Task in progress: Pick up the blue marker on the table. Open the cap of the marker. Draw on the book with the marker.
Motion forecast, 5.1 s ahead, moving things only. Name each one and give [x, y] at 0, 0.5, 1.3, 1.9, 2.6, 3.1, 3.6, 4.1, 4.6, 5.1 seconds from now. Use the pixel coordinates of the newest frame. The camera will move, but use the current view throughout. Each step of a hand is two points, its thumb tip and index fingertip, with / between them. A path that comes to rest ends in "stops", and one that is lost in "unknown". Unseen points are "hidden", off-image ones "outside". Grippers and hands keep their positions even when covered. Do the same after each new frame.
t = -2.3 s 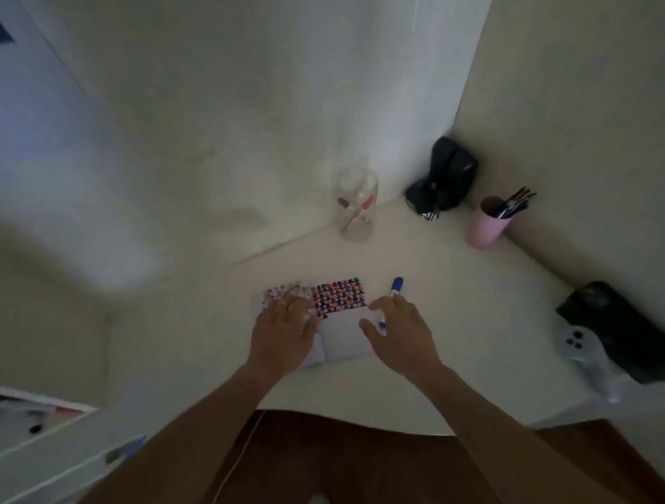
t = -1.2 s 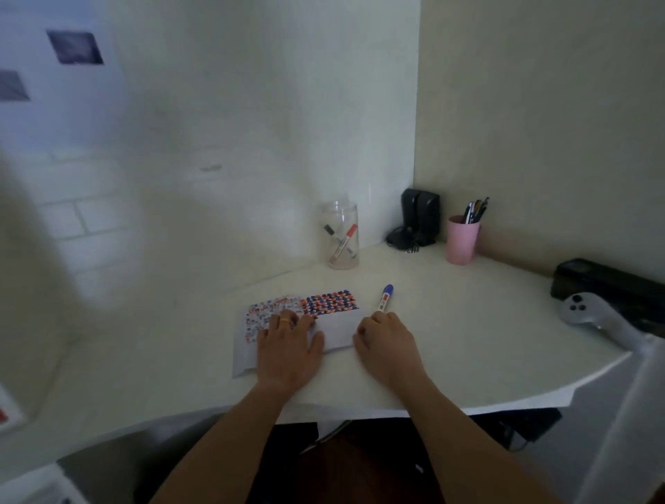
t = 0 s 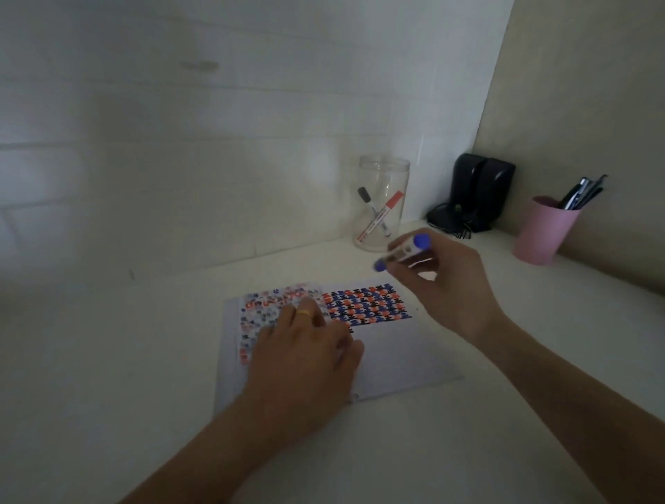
blue marker: [402, 253] [384, 278] [387, 269] [413, 270] [412, 295] stops
blue marker cap: [381, 265] [352, 293] [350, 290] [328, 281] [335, 314] stops
left hand: [358, 339]/[345, 340] [359, 302]/[346, 273] [340, 268]/[337, 305] [328, 274]/[323, 282] [331, 310]/[337, 301] stops
right hand: [391, 264]/[391, 249] [372, 274]/[367, 278] [364, 261]/[354, 281] [384, 263]/[377, 280] [371, 304]/[372, 310] [365, 309]/[369, 312] [366, 312]/[371, 309] [368, 310]/[374, 306] [369, 311]/[371, 310] [367, 312]/[371, 313]

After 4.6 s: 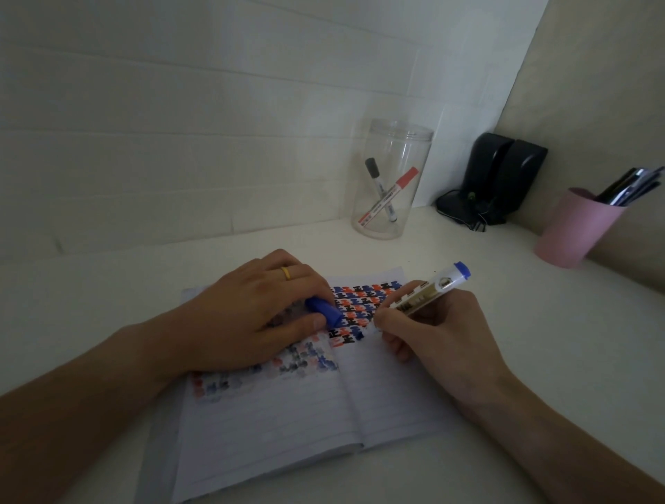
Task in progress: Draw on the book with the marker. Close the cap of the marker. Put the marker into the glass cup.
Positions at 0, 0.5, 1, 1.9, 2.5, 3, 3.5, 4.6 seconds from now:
blue marker: [421, 296] [421, 297] [446, 263] [401, 279] [390, 279] [388, 288] [381, 292] [450, 68]
blue marker cap: [325, 312] [325, 312] [326, 311] [327, 287] [327, 280] [328, 287] [329, 279] [481, 47]
left hand: [326, 315]/[337, 299] [326, 313]/[338, 299] [327, 313]/[339, 300] [329, 293]/[334, 277] [333, 281]/[333, 272] [339, 288]/[338, 278] [334, 287]/[339, 262] [333, 313]/[354, 308]
right hand: [379, 317]/[381, 316] [378, 319]/[380, 319] [423, 262]/[415, 252] [413, 282]/[395, 271] [412, 274]/[379, 269] [405, 283]/[374, 273] [387, 305]/[366, 292] [459, 70]/[497, 31]

